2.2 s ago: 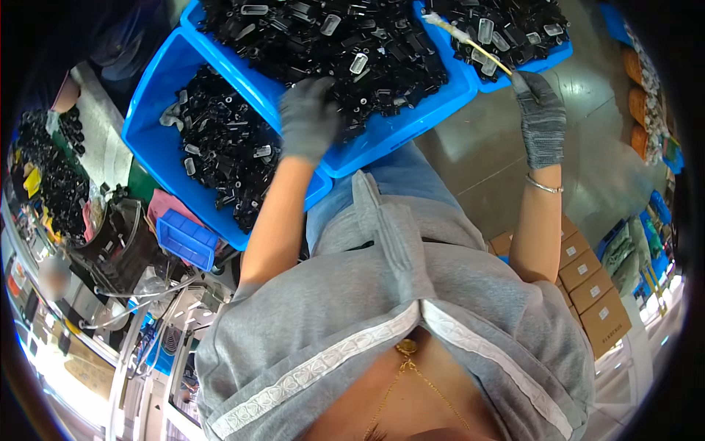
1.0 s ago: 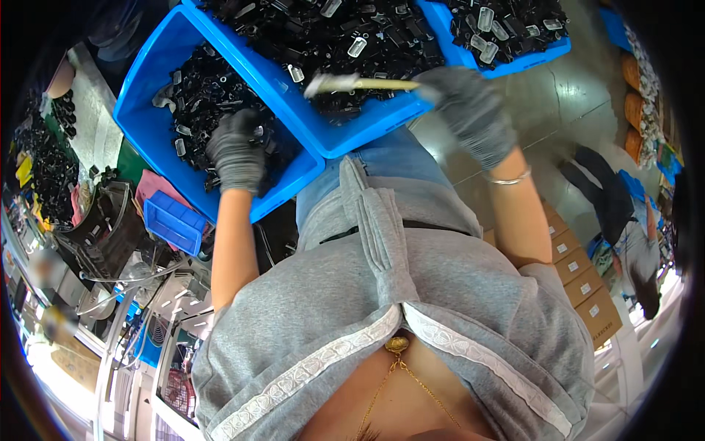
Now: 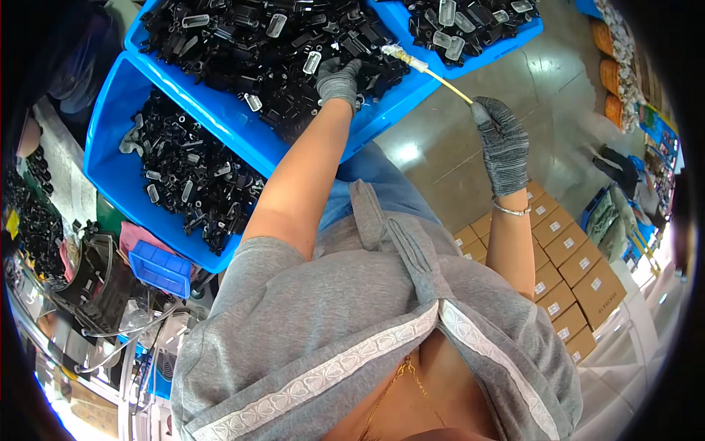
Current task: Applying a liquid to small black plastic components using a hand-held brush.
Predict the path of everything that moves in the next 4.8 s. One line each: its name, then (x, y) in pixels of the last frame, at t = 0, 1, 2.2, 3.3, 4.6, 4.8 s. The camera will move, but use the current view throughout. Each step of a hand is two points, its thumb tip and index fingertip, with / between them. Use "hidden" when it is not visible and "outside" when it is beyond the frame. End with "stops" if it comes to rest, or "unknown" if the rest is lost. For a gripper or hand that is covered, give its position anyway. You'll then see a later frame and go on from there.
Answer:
wooden stick brush with white swab tip: (430, 73) (333, 85) (366, 46) (331, 113) (476, 96) (471, 91)
handful of black plastic components: (339, 63) (268, 122) hidden hidden hidden hidden
left hand: (359, 63)/(341, 60) (266, 122)/(246, 96) (221, 181)/(210, 147) (277, 89)/(309, 78) (376, 34)/(325, 42) (368, 49)/(314, 46)
right hand: (474, 108)/(476, 102) (407, 100)/(406, 86) (436, 58)/(434, 46) (363, 132)/(371, 120) (499, 139)/(498, 136) (495, 137)/(495, 132)

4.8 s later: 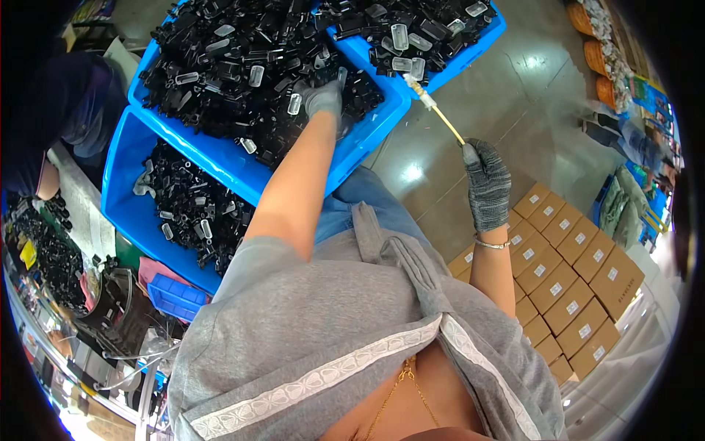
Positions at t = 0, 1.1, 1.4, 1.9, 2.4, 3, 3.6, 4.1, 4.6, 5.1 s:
wooden stick brush with white swab tip: (436, 109) (203, 296) (222, 303) (258, 58) (323, 15) (321, 15) (304, 115) (293, 134) (251, 156) (315, 55)
handful of black plastic components: (324, 77) (208, 276) (216, 275) hidden hidden hidden hidden hidden hidden hidden
handful of black plastic components: hidden hidden hidden hidden hidden hidden (276, 128) (276, 145) (226, 223) hidden
left hand: (347, 84)/(300, 87) (224, 269)/(188, 262) (232, 276)/(196, 265) (242, 215)/(209, 205) (315, 153)/(310, 142) (291, 138)/(285, 166) (291, 127)/(262, 131) (289, 146)/(262, 143) (242, 226)/(222, 220) (328, 132)/(287, 128)
right hand: (465, 149)/(467, 144) (214, 292)/(214, 280) (229, 302)/(230, 289) (322, 103)/(320, 75) (370, 56)/(353, 55) (367, 38)/(357, 46) (353, 96)/(337, 89) (333, 115)/(324, 105) (285, 127)/(281, 119) (368, 54)/(363, 48)

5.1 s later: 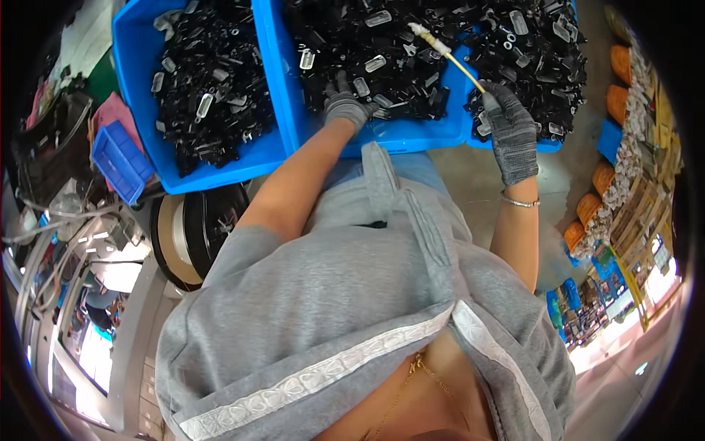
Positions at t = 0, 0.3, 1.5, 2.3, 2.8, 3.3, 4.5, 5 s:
wooden stick brush with white swab tip: (449, 56) (446, 76) (428, 87) (310, 98) (185, 152) (194, 148) (127, 167) (116, 172)
handful of black plastic components: hidden hidden (369, 74) (215, 86) (159, 142) (173, 145) hidden hidden
left hand: (377, 103)/(345, 71) (377, 98)/(346, 66) (375, 86)/(368, 60) (240, 96)/(238, 87) (134, 151)/(145, 126) (151, 142)/(158, 133) (364, 68)/(342, 44) (379, 37)/(366, 22)
right hand: (486, 96)/(483, 87) (481, 114)/(478, 105) (476, 110)/(473, 98) (387, 96)/(374, 74) (219, 156)/(226, 135) (217, 149)/(225, 135) (156, 158)/(152, 153) (147, 143)/(150, 143)

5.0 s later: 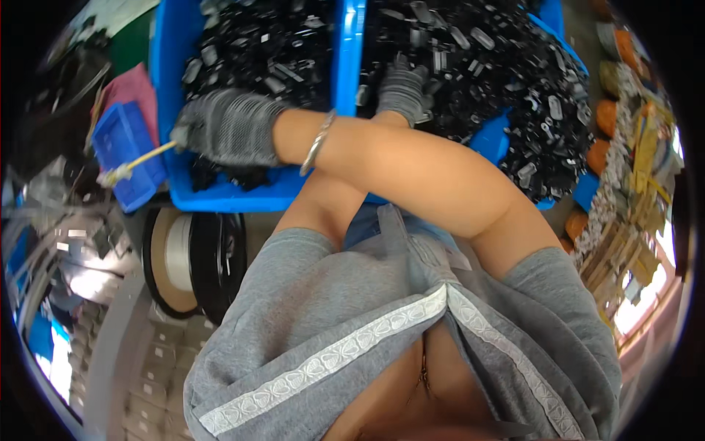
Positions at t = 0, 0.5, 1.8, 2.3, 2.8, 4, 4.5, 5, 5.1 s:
wooden stick brush with white swab tip: (138, 162) (143, 149) (185, 210) (251, 178) (505, 113) (417, 135) (495, 114) (484, 132) (486, 137)
handful of black plastic components: hidden (245, 228) (184, 188) (225, 147) hidden hidden hidden hidden hidden
left hand: (437, 93)/(426, 74) (221, 215)/(238, 206) (171, 184)/(172, 186) (206, 131)/(211, 126) (399, 90)/(378, 64) (304, 104)/(297, 103) (429, 73)/(403, 51) (426, 104)/(433, 91) (426, 116)/(438, 100)
right hand: (192, 137)/(191, 138) (178, 129)/(185, 126) (223, 205)/(230, 181) (291, 187)/(309, 174) (530, 164)/(525, 162) (466, 157)/(468, 160) (520, 156)/(517, 153) (511, 156)/(510, 153) (508, 160)/(508, 154)

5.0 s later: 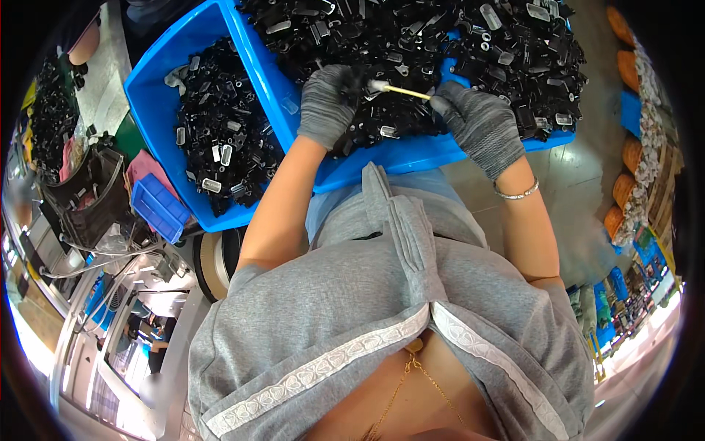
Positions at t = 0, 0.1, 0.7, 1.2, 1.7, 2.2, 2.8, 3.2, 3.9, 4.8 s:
wooden stick brush with white swab tip: (399, 90) (401, 95) (394, 104) (383, 98) (427, 54) (399, 73) (345, 153) (437, 91) (414, 113) (406, 71)
handful of black plastic components: (356, 85) (361, 91) (339, 105) (249, 150) hidden hidden hidden hidden hidden hidden
handful of black plastic components: hidden hidden hidden hidden hidden (333, 73) (299, 158) hidden hidden hidden
left hand: (352, 86)/(351, 71) (354, 99)/(355, 79) (339, 106)/(338, 87) (253, 161)/(241, 146) (356, 38)/(353, 12) (355, 88)/(348, 61) (298, 152)/(297, 146) (366, 107)/(358, 79) (376, 122)/(381, 101) (355, 84)/(343, 58)
right hand: (438, 102)/(449, 97) (435, 109)/(446, 100) (444, 114)/(449, 101) (438, 105)/(442, 101) (475, 81)/(477, 78) (457, 89)/(461, 84) (394, 146)/(401, 138) (471, 104)/(477, 101) (455, 113)/(456, 109) (444, 86)/(448, 86)

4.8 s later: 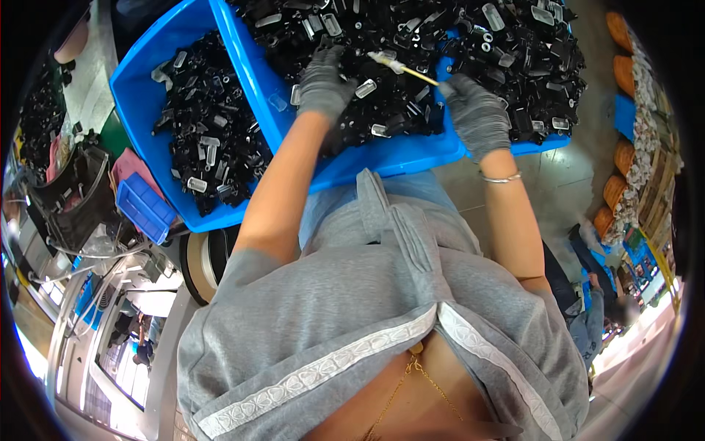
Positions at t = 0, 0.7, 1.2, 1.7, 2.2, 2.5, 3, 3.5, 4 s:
wooden stick brush with white swab tip: (405, 69) (361, 106) (374, 93) (447, 57) (417, 62) (386, 78) (363, 140) (317, 166) (265, 161)
handful of black plastic components: hidden hidden hidden hidden (316, 49) (325, 92) (332, 139) (247, 146) (254, 145)
left hand: (351, 80)/(339, 52) (348, 128)/(340, 104) (229, 165)/(216, 150) (358, 21)/(298, 35) (343, 60)/(311, 36) (350, 112)/(321, 68) (345, 153)/(330, 115) (214, 135)/(237, 129) (221, 135)/(241, 132)
right hand: (444, 87)/(447, 87) (385, 98)/(392, 97) (424, 97)/(428, 93) (489, 84)/(488, 85) (462, 86)/(464, 85) (456, 98)/(457, 86) (411, 146)/(419, 121) (380, 175)/(388, 152) (290, 175)/(304, 163)

